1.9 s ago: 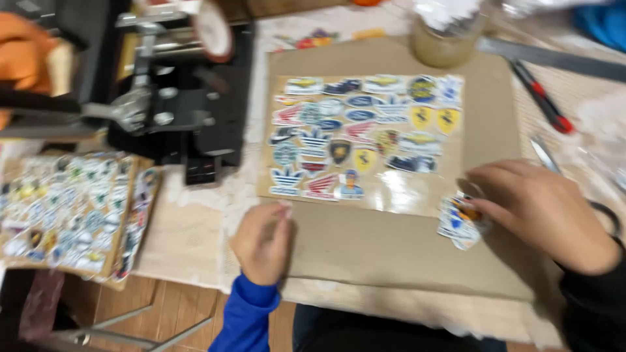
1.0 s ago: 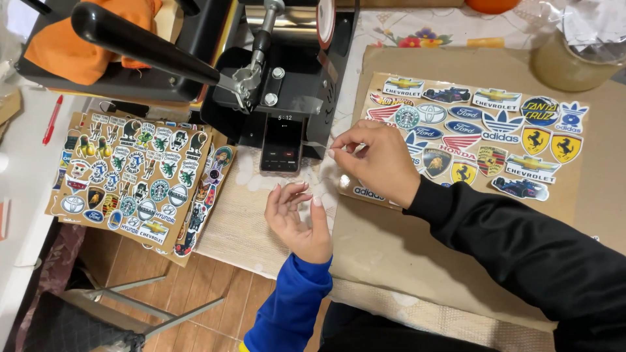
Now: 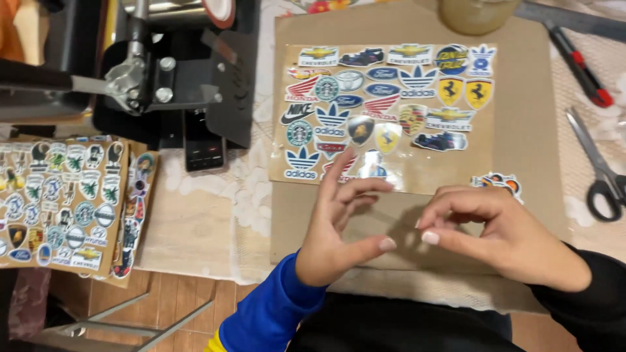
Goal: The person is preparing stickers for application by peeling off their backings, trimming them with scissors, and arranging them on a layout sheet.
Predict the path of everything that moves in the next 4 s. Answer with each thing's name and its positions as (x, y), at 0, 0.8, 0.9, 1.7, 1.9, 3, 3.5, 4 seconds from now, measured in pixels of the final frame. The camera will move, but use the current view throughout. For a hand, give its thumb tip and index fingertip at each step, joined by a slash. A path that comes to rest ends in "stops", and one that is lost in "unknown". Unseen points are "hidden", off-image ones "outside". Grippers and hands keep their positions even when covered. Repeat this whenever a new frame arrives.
black-handled scissors: (599, 171) (599, 171) (607, 170) (543, 281) (529, 272) (526, 264) (521, 226) (511, 224)
strip of clear tape: (409, 229) (445, 196) (443, 194) (517, 198) (511, 205) (511, 208) hidden hidden
left hand: (391, 242)/(350, 152) (437, 197)/(398, 141) (434, 198)/(386, 134) (493, 202)/(445, 113) (496, 207)/(448, 119) (498, 211)/(452, 120) (468, 192)/(386, 97) (450, 190)/(381, 116)
right hand: (424, 234)/(418, 235) (561, 180)/(577, 152) (612, 198)/outside (501, 328)/(510, 280) (488, 318)/(502, 277) (477, 291)/(502, 266) (555, 227)/(533, 209) (539, 229)/(516, 207)

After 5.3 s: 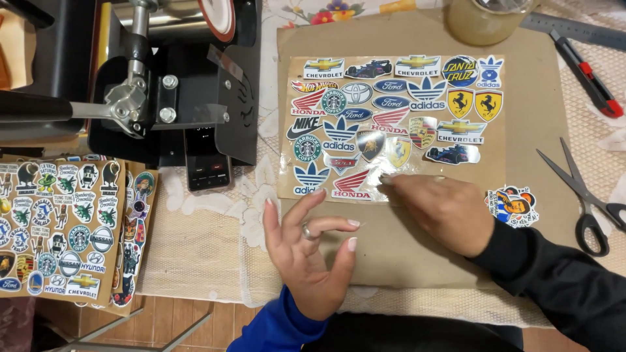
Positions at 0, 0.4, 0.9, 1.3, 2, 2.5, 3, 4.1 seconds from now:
sticker of man in cap and striped shirt: (382, 182) (422, 208) (451, 211) (454, 208) (456, 233) (517, 220) (504, 219) (448, 216)
left hand: (347, 236)/(271, 204) (394, 248)/(326, 167) (422, 250)/(363, 165) (437, 264)/(378, 172) (425, 225)/(348, 157) (450, 263)/(441, 208) (463, 238)/(466, 229) (405, 220)/(396, 192)
right hand: (393, 201)/(389, 182) (432, 208)/(419, 207) (449, 214)/(433, 213) (444, 216)/(438, 216) (440, 236)/(431, 226) (505, 207)/(503, 196) (495, 261)/(504, 237) (440, 251)/(448, 227)

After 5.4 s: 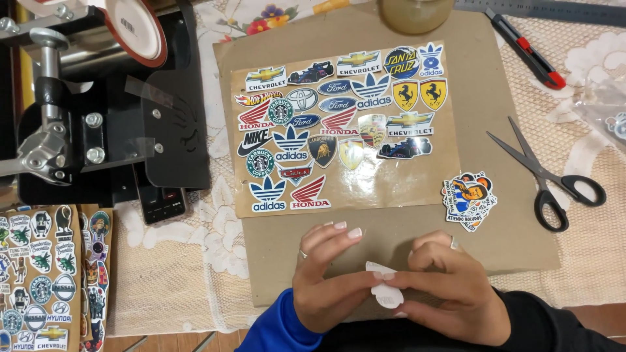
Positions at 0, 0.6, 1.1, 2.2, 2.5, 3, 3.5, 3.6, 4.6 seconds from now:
black-handled scissors: (543, 176) (543, 176) (543, 176) (543, 176) (543, 176) (543, 176) (543, 176) (543, 176) (574, 184)
sticker of man in cap and striped shirt: (384, 285) (383, 282) (351, 182) (343, 187) stops
left hand: (378, 281)/(382, 276) (376, 281)/(373, 280) (328, 235)/(297, 201) (347, 244)/(306, 198) (318, 258)/(279, 182) (379, 248)/(311, 183) (449, 221)/(441, 219) (448, 218)/(443, 216) (440, 227)/(441, 224)
right hand: (395, 309)/(386, 276) (399, 285)/(393, 282) (359, 174)/(362, 156) (345, 186)/(347, 160) (357, 181)/(351, 181) (409, 208)/(411, 210) (475, 231)/(460, 223) (477, 231)/(460, 216) (569, 210)/(580, 182)

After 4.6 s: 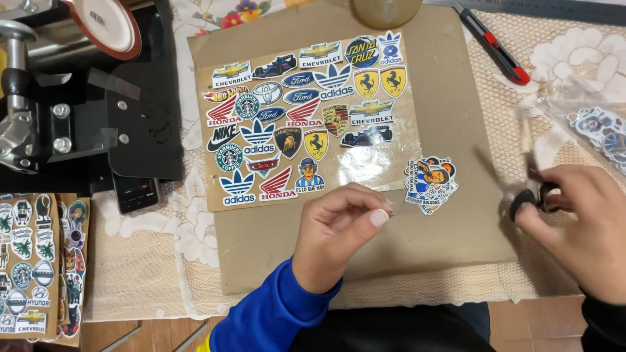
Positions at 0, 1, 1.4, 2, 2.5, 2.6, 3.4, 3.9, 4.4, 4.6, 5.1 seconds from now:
black-handled scissors: (531, 176) (445, 280) (440, 247) (429, 234) (505, 167) (505, 154) stops
sticker of dark-haired man in blue: (430, 177) (430, 177) (430, 177) (430, 177) (430, 177) (430, 177) (456, 154) (391, 173) (386, 200) (388, 203) (392, 211)
left hand: (382, 214)/(384, 212) (396, 231)/(404, 227) (359, 212)/(346, 181) (377, 199)/(350, 134) (348, 214)/(301, 166) (331, 213)/(286, 172) (316, 202)/(289, 172) (335, 201)/(296, 155) (371, 195)/(329, 139) (374, 197)/(322, 140) (377, 207)/(335, 154)
right hand: (528, 203)/(538, 174) (411, 315)/(431, 284) (423, 254)/(447, 245) (438, 233)/(447, 221) (501, 201)/(518, 162) (511, 194)/(501, 162) (464, 159)/(455, 141) (412, 185)/(406, 152) (401, 203)/(387, 199) (397, 199)/(384, 202) (396, 202)/(388, 209)

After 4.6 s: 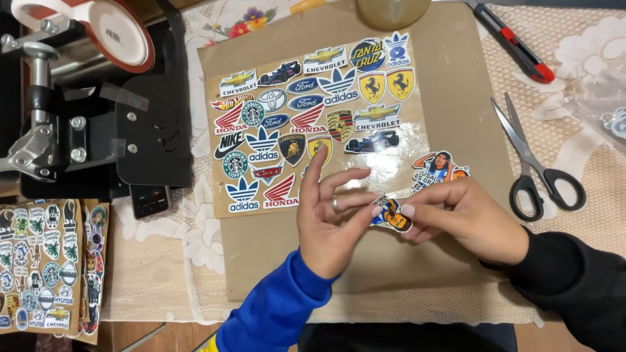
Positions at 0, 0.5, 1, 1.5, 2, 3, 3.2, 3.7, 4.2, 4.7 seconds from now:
sticker of dark-haired man in blue: (392, 215) (397, 224) (398, 227) (396, 221) (399, 236) (406, 194) (408, 194) (421, 199) (394, 227) (393, 206)
left hand: (377, 209)/(323, 149) (381, 220)/(334, 165) (370, 223)/(374, 196) (367, 220)/(345, 231) outside/(377, 274) (374, 231)/(327, 155) (379, 230)/(328, 155) (383, 226)/(318, 163) (360, 220)/(357, 182) (377, 231)/(388, 213)
right hand: (405, 210)/(392, 212) (405, 213)/(396, 220) (403, 218)/(401, 232) (405, 223)/(389, 215) (427, 190)/(422, 188) (423, 203)/(410, 191) (425, 203)/(416, 192) (422, 205)/(423, 195) (393, 232)/(389, 226) (411, 225)/(402, 204)

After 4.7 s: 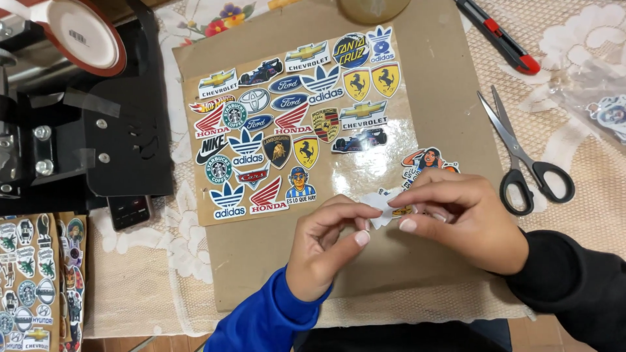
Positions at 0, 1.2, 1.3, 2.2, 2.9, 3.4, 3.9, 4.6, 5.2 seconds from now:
sticker of dark-haired man in blue: (382, 206) (383, 210) (383, 210) hidden hidden (316, 209) (316, 209) (336, 216) (337, 216)
sticker of bald man with text: (399, 207) (399, 207) (399, 207) (386, 220) (376, 210) (377, 211) (378, 217) hidden hidden
sticker of saluting woman: (423, 164) (423, 164) (423, 164) (423, 164) (423, 164) (423, 164) (423, 164) (423, 164) (435, 152)
left hand: (367, 233)/(378, 214) (389, 236)/(368, 175) (389, 234)/(366, 172) (368, 232)/(356, 185) (368, 215)/(372, 195) (368, 219)/(371, 195) (380, 229)/(382, 205) (336, 211)/(338, 181) (330, 211)/(339, 184)
right hand: (402, 225)/(392, 203) (440, 171)/(438, 137) (435, 178)/(431, 143) (398, 215)/(395, 153) (392, 218)/(393, 219) (392, 216)/(396, 215) (384, 212)/(393, 210) (438, 182)/(437, 141) (450, 150)/(454, 134)

